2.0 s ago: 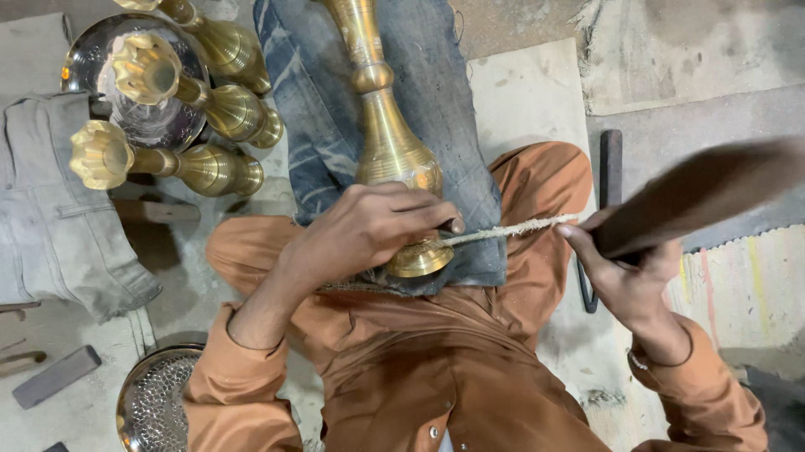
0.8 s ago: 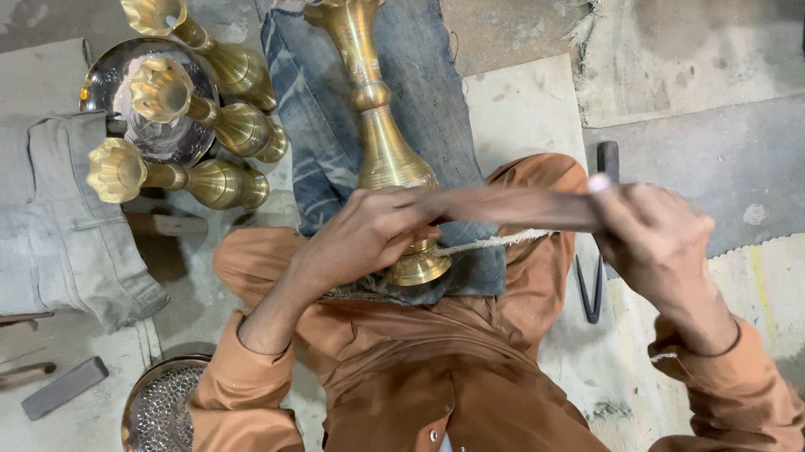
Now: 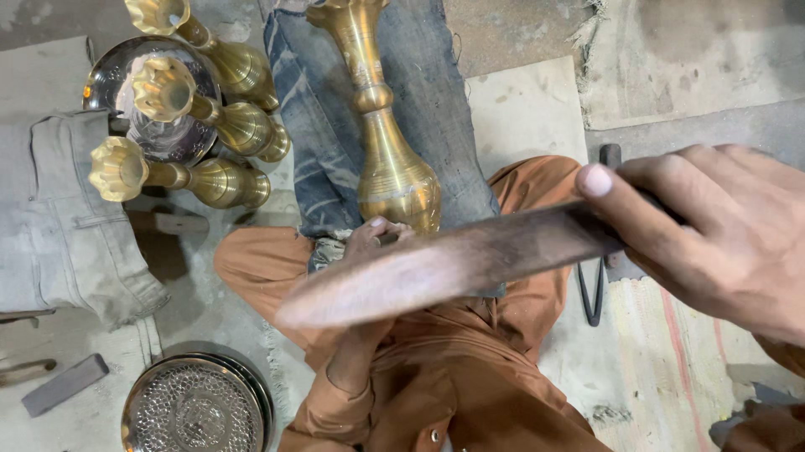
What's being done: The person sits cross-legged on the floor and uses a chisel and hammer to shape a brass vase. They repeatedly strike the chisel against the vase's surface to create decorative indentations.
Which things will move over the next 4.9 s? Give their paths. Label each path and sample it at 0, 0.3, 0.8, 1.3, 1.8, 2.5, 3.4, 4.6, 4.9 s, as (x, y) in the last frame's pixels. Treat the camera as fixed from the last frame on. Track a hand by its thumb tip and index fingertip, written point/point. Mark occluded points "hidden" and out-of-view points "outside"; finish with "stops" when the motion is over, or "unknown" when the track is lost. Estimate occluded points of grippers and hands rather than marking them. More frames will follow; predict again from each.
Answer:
dark wooden mallet stick: (484, 255) (448, 268) (509, 206) (477, 191) (483, 185) (601, 112) (450, 106) (370, 128) (446, 104)
small metal chisel: (392, 237) (372, 244) (340, 255) (362, 246) (384, 236) (406, 181) (413, 184) (401, 196) hidden
left hand: (407, 247)/(390, 229) (411, 246)/(394, 228) (369, 247)/(338, 231) (432, 242)/(405, 249) (413, 232)/(390, 219) (426, 190)/(411, 160) (429, 189)/(420, 178) (420, 191)/(414, 193) (421, 194)/(412, 189)
right hand: (608, 224)/(576, 169) (541, 202)/(484, 151) (539, 240)/(543, 188) (461, 262)/(455, 211) (469, 260)/(461, 216) (591, 209)/(590, 164) (582, 100)/(494, 42) (486, 91)/(377, 53) (496, 95)/(387, 107)

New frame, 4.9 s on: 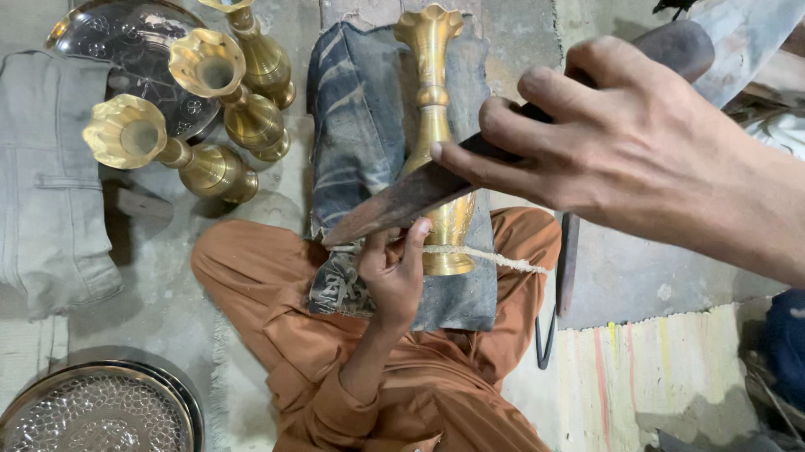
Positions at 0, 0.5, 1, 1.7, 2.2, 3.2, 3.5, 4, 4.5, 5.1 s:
dark wooden mallet stick: (497, 148) (496, 157) (512, 167) (519, 113) (517, 145) (440, 172) (514, 166) (523, 178) (470, 178) (548, 202)
small metal chisel: hidden hidden hidden (419, 202) (413, 210) (399, 229) (400, 231) (400, 234) (401, 237) (442, 224)
left hand: (422, 222)/(413, 216) (425, 228)/(411, 224) (418, 222)/(401, 209) (439, 215)/(430, 185) (434, 215)/(426, 208) (426, 225)/(415, 227) (431, 225)/(421, 220) (430, 232)/(418, 225) (428, 235)/(418, 230) (449, 235)/(431, 228)
right hand: (539, 151)/(442, 137) (539, 158)/(447, 130) (617, 154)/(523, 128) (651, 115)/(592, 55) (609, 138)/(525, 98) (566, 155)/(474, 115) (601, 156)/(517, 130) (588, 163)/(500, 128) (604, 173)/(535, 126) (638, 211)/(625, 164)

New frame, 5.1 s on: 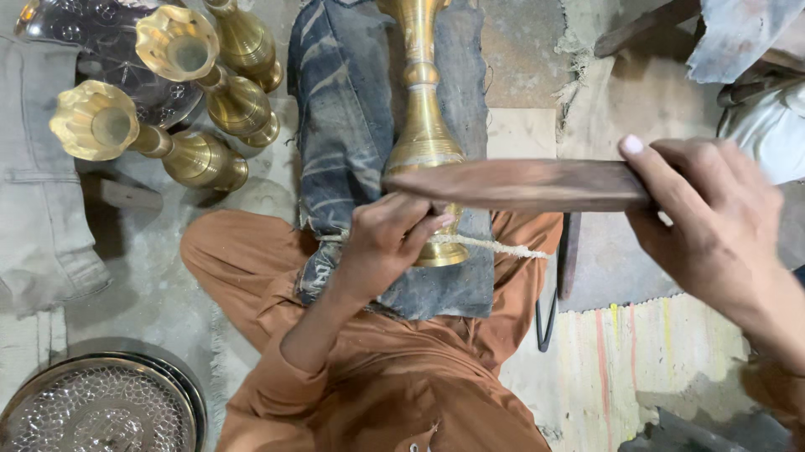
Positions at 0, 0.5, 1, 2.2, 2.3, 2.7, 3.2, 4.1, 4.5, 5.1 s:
dark wooden mallet stick: (547, 185) (581, 241) (600, 226) (523, 147) (515, 129) (542, 120) (519, 113) (597, 235) (732, 266) (536, 217)
small metal chisel: (438, 208) (485, 221) (461, 186) (417, 190) (419, 188) (414, 195) (419, 197) (472, 215) (477, 226) (442, 207)
left hand: (445, 220)/(427, 213) (463, 235)/(481, 218) (465, 210)/(473, 175) (434, 206)/(430, 181) (434, 205)/(426, 177) (431, 204)/(417, 179) (433, 211)/(426, 189) (458, 232)/(495, 194) (459, 237)/(495, 218) (443, 226)/(461, 203)
right hand: (643, 192)/(630, 142) (574, 263)/(610, 236) (589, 257)/(622, 228) (623, 159)/(582, 100) (626, 157)/(597, 88) (666, 152)/(643, 82) (606, 161)/(607, 72) (635, 250)/(651, 219) (656, 246)/(701, 231) (611, 226)/(602, 199)

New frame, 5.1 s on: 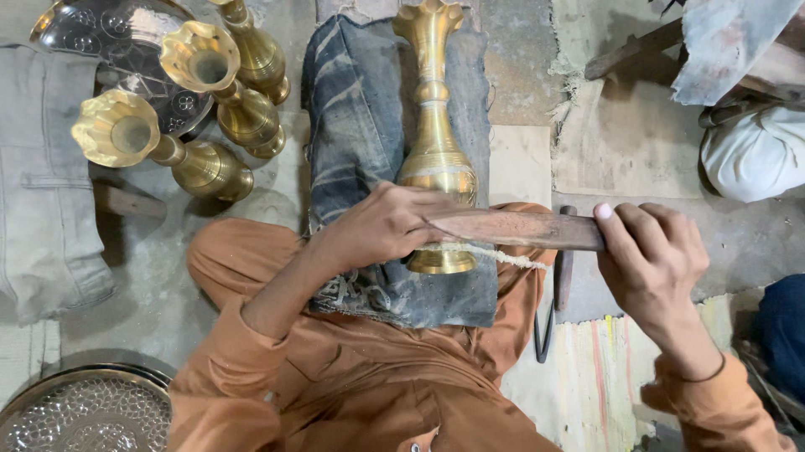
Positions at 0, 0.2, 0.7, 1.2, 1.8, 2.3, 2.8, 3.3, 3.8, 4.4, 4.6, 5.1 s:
dark wooden mallet stick: (535, 230) (553, 194) (506, 150) (565, 184) (500, 253) (497, 262) (508, 265) (610, 195) (638, 149) (517, 115) (511, 153) (445, 111)
small metal chisel: (445, 219) (434, 213) (395, 216) (325, 152) (383, 87) (399, 147) (320, 175) (381, 213) (388, 210) stops
engraved brass vase: (435, 141) (435, 141) (435, 141) (435, 141) (440, 151) (455, 199) (455, 192) stops
left hand: (447, 237)/(465, 215) (437, 230)/(441, 204) (410, 219)/(404, 211) (344, 159)/(339, 142) (438, 86)/(399, 84) (431, 156)/(400, 150) (347, 171)/(338, 170) (394, 221)/(382, 197) (411, 218)/(387, 188) (412, 217)/(384, 183) (416, 215)/(399, 202) (417, 216)/(390, 185)
right hand: (607, 239)/(599, 212) (610, 215)/(607, 168) (564, 145)/(482, 126) (572, 254)/(585, 227) (476, 306)/(483, 288) (474, 311)/(479, 292) (485, 312)/(488, 294) (562, 272)/(558, 231) (605, 229)/(624, 193) (619, 118)/(595, 83) (589, 124)/(545, 88) (561, 111)/(519, 73)

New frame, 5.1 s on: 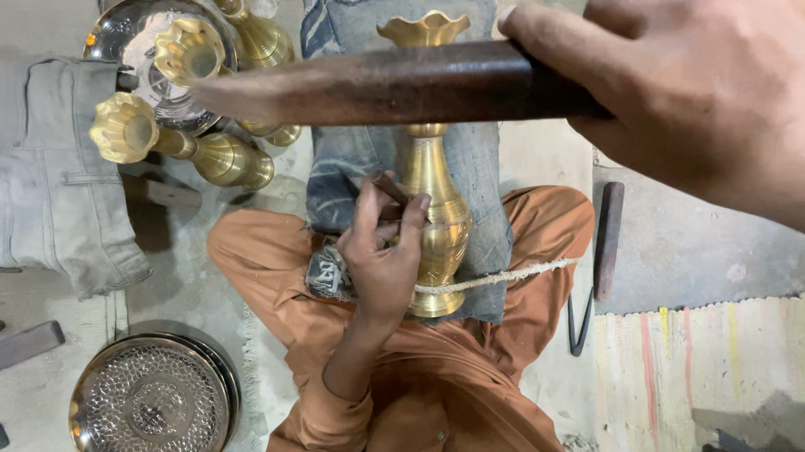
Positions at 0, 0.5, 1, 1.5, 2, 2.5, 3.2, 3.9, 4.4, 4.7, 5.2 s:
dark wooden mallet stick: (434, 84) (444, 33) (480, 26) (497, 36) (504, 116) (522, 129) (518, 119) (547, 79) (552, 96) (641, 94) (488, 189)
small metal chisel: (396, 193) (399, 188) (403, 188) (408, 183) (413, 183) (419, 187) (423, 192) (421, 206) (421, 213) (421, 218) (420, 227)
left hand: (421, 199)/(393, 167) (423, 198)/(399, 168) (426, 196)/(399, 161) (432, 196)/(411, 159) (435, 200)/(411, 161) (439, 204)/(418, 169) (440, 208)/(422, 181) (436, 216)/(424, 199) (438, 223)/(423, 200) (436, 224)/(423, 204) (432, 228)/(423, 221)
right hand: (568, 72)/(514, 32) (591, 94)/(542, 22) (597, 92)/(572, 5) (597, 124)/(561, 45) (597, 122)/(574, 60) (613, 149)/(599, 68) (592, 161)/(591, 87) (596, 164)/(621, 80) (622, 169)/(667, 101) (581, 189)/(617, 128) (569, 182)/(561, 130)

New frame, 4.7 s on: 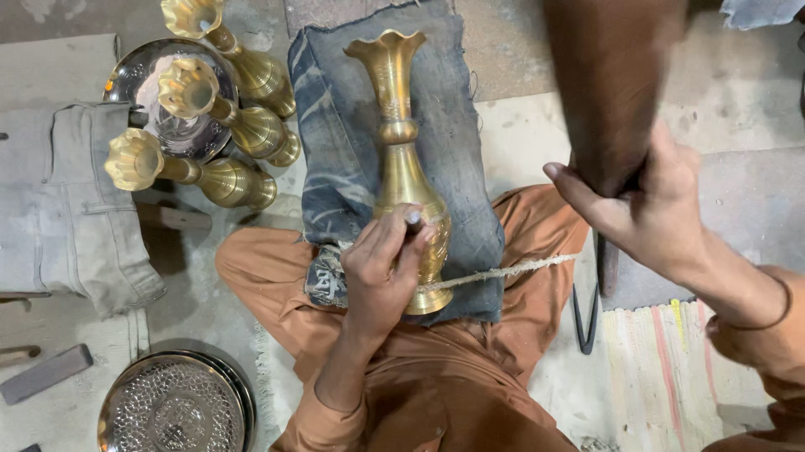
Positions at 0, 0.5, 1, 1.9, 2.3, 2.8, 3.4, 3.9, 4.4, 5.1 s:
dark wooden mallet stick: (613, 88) (472, 190) (468, 217) (486, 216) (481, 221) (476, 226) (618, 265) (592, 287) (582, 318) (676, 277)
small metal chisel: (413, 223) (413, 232) hidden hidden hidden hidden (442, 191) (494, 262) (490, 272) (489, 250)
left hand: (428, 228)/(413, 210) (426, 233)/(415, 226) (418, 252)/(417, 236) (396, 256)/(392, 248) (399, 259)/(389, 249) (403, 253)/(389, 247) (435, 232)/(455, 186) (464, 274)/(529, 262) (457, 280)/(523, 274) (461, 266)/(521, 245)
right hand: (567, 184)/(593, 122) (551, 177)/(533, 128) (561, 185)/(545, 142) (533, 204)/(495, 162) (524, 203)/(493, 158) (574, 212)/(561, 166) (540, 315)/(558, 301) (544, 322)/(575, 310) (569, 320)/(632, 311) (581, 290)/(614, 274)

